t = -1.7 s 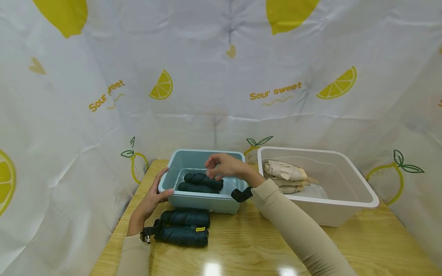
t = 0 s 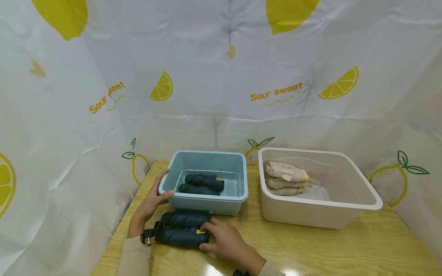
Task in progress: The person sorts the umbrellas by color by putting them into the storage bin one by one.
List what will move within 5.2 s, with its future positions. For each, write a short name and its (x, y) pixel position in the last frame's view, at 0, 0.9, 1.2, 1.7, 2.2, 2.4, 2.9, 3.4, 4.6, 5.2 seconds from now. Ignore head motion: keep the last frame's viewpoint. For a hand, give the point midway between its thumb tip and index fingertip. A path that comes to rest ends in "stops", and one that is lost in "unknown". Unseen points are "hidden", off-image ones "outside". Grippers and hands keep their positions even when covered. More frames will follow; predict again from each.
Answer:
dark green folded umbrella: (182, 238) (183, 238) (184, 236) (186, 232) (191, 230) (192, 231) (195, 226) (198, 216) (212, 191) (205, 173)
right hand: (204, 241) (204, 248) (203, 240) (204, 231) (208, 228) (210, 227) (215, 222) (225, 211) (239, 194) (229, 173)

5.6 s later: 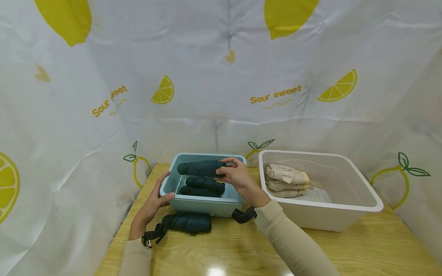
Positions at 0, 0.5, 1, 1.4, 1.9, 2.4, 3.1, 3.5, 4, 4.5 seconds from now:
dark green folded umbrella: (203, 169) (204, 164) (205, 165) (206, 166) (207, 170) (208, 173) stops
right hand: (224, 166) (220, 161) (219, 161) (219, 162) (221, 166) (225, 168) (219, 170) (213, 204) (206, 227) (206, 230)

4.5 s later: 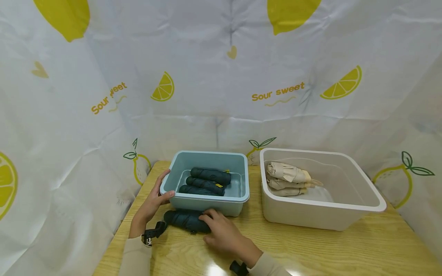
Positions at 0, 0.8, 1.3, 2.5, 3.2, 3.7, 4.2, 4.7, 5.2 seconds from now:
dark green folded umbrella: (188, 221) (188, 222) (188, 223) (191, 221) (191, 222) (199, 212) (204, 206) (212, 198) (215, 189)
right hand: (206, 228) (204, 226) (204, 227) (205, 224) (206, 223) (215, 213) (224, 207) (237, 198) (241, 191)

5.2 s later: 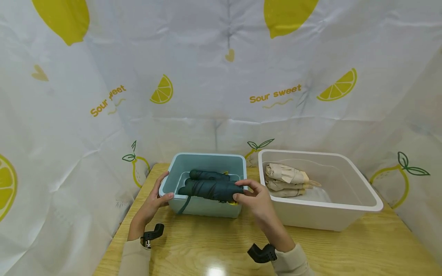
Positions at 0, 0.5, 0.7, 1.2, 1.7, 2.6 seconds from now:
dark green folded umbrella: (214, 190) (212, 179) (210, 176) (204, 174) (203, 179) (204, 184)
right hand: (240, 192) (236, 178) (231, 175) (221, 172) (218, 175) (219, 181)

